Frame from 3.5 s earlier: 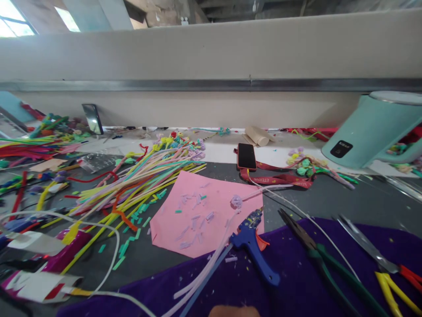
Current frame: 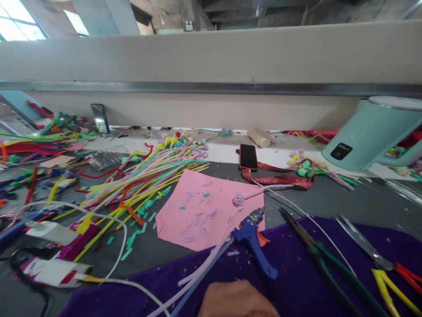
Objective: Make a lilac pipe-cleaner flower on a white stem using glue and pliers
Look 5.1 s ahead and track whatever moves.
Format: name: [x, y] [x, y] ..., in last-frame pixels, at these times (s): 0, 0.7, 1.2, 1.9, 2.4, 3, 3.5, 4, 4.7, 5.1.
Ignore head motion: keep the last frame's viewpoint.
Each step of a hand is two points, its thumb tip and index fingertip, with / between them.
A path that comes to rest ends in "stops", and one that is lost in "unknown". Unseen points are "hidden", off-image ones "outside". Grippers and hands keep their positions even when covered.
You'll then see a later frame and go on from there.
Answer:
blue hot glue gun: [249, 234] [249, 234] [249, 234] [288, 233] [274, 251] hidden hidden [265, 257] stops
lilac pipe cleaner with coiled tip: [201, 274] [214, 255] [223, 245] [215, 261] [216, 258] [217, 227] [227, 243] [245, 255] [256, 264] [261, 270]
lilac pipe cleaner: [206, 261] [215, 248] [156, 301] [210, 257] [212, 255] [210, 230] [222, 244] [237, 255] [241, 265] [243, 267]

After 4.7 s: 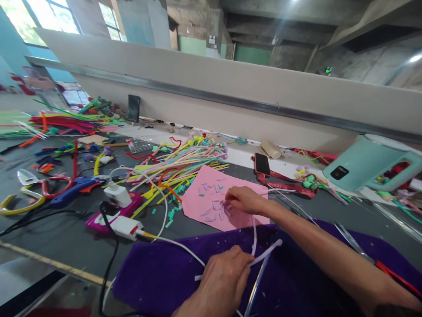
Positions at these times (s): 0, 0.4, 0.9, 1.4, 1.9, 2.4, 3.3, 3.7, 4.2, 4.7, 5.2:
blue hot glue gun: [284, 234] [284, 234] [284, 234] [284, 234] [284, 234] [284, 234] [285, 236] [285, 237] [302, 222] [263, 218] [253, 205]
lilac pipe cleaner with coiled tip: [257, 260] [256, 262] [255, 255] [254, 257] [254, 255] [240, 235] [304, 267] [231, 268] [250, 235] [242, 236] [240, 235]
lilac pipe cleaner: [253, 249] [253, 249] [252, 242] [252, 243] [252, 244] [243, 242] [218, 239] [221, 217] stops
left hand: [246, 269]/[257, 264] [244, 275]/[255, 269] [243, 259]/[251, 245] [242, 259]/[249, 243] [240, 260]/[249, 246] [235, 241]/[242, 234] [263, 210]/[269, 222] [252, 227]/[257, 242] [250, 240]/[249, 250] [244, 237]/[246, 251] [245, 238]/[247, 249]
right hand: [234, 202]/[228, 202] [238, 217]/[236, 217] [244, 220]/[241, 222] [230, 214]/[225, 214] [263, 219]/[257, 221] [276, 196]/[272, 198] [276, 227]/[266, 228] [300, 258]/[310, 257] [322, 243]/[317, 232] [285, 226]/[279, 218] [270, 209]/[265, 202]

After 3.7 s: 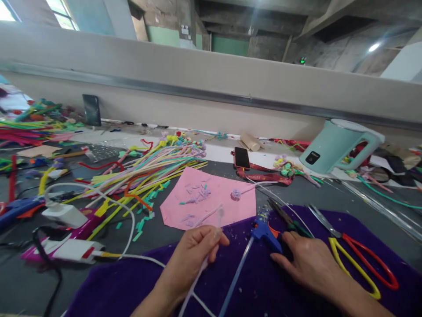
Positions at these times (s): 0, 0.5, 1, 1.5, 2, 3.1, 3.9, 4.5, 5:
blue hot glue gun: [263, 230] [275, 214] [241, 215] [231, 203] stops
lilac pipe cleaner with coiled tip: [197, 279] [225, 236] [215, 239] [214, 238] [216, 236] [218, 235] [218, 234] [202, 238] [168, 290]
left hand: [222, 229]/[227, 244] [223, 242]/[225, 251] [217, 241]/[220, 254] [217, 242]/[221, 251] [219, 243]/[222, 252] [219, 244]/[221, 253] [219, 244]/[221, 255] [209, 238]/[215, 239] [188, 239]/[194, 241]
right hand: [276, 249]/[286, 245] [293, 232]/[290, 221] [261, 219]/[256, 212] [248, 204]/[243, 198] [252, 234]/[250, 235] [257, 228]/[255, 232] [271, 191]/[271, 195] [281, 183]/[281, 185] [230, 242]/[225, 245]

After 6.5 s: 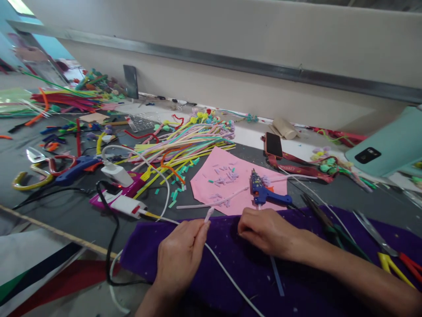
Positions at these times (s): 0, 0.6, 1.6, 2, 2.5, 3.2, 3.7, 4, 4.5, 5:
lilac pipe cleaner with coiled tip: [207, 218] [206, 217] [206, 216] [206, 215] [205, 213] [258, 249] [268, 205] [278, 189] [279, 255] [276, 250]
left hand: [207, 230]/[209, 227] [208, 230]/[208, 225] [211, 230]/[209, 224] [209, 230]/[208, 223] [212, 229]/[210, 224] [282, 208]/[290, 227] [269, 212]/[277, 228] [270, 226]/[279, 238] [288, 224]/[291, 234] [266, 203]/[267, 212]
right hand: [244, 234]/[243, 235] [281, 208]/[280, 213] [279, 221]/[278, 223] [301, 211]/[299, 214] [313, 200]/[309, 202] [316, 191]/[298, 184] [286, 176]/[280, 177] [320, 158]/[313, 161] [280, 210]/[273, 212] [268, 217]/[273, 231]

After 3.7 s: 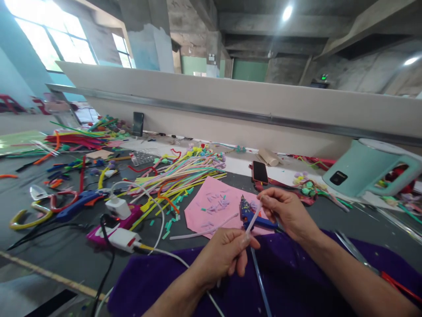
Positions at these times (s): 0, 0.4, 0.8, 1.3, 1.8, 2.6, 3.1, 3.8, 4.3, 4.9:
blue hot glue gun: [249, 216] [249, 216] [249, 216] [249, 216] [249, 216] [249, 216] [249, 215] [266, 194] [262, 199] [261, 205]
lilac pipe cleaner with coiled tip: [250, 227] [259, 213] [261, 273] [260, 271] [259, 272] [220, 261] [231, 259] [233, 254] [250, 267] [271, 255]
left hand: [251, 234]/[260, 249] [251, 246]/[261, 259] [267, 243]/[271, 254] [249, 226]/[251, 235] [243, 221]/[243, 230] [208, 203]/[211, 203] [224, 210]/[225, 212] [229, 214]/[231, 218] [255, 240]/[259, 245] [261, 260]/[279, 253]
right hand: [260, 201]/[258, 202] [285, 186]/[282, 187] [258, 230]/[255, 233] [252, 239]/[259, 253] [247, 255]/[255, 273] [260, 261]/[260, 266] [263, 226]/[256, 213] [269, 210]/[263, 211] [265, 209]/[254, 211] [264, 214]/[254, 215]

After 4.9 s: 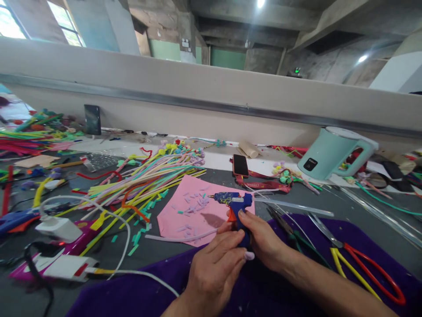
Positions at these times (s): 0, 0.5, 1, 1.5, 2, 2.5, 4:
blue hot glue gun: [237, 203] [241, 198] [239, 209] [241, 224] [238, 226] [237, 225] [235, 227]
lilac pipe cleaner with coiled tip: [248, 256] [207, 270] [206, 258] [202, 260] [204, 261] [203, 261] [197, 263]
left hand: [238, 264]/[256, 253] [212, 227]/[217, 229] [203, 221]/[206, 227] [198, 219]/[199, 229] [200, 220]/[200, 228] [201, 220]/[201, 228] [198, 220]/[197, 226]
right hand: [240, 213]/[230, 215] [243, 212]/[229, 214] [250, 220]/[231, 230] [249, 243]/[235, 253] [244, 245]/[246, 263] [244, 243]/[249, 266] [241, 246]/[246, 263]

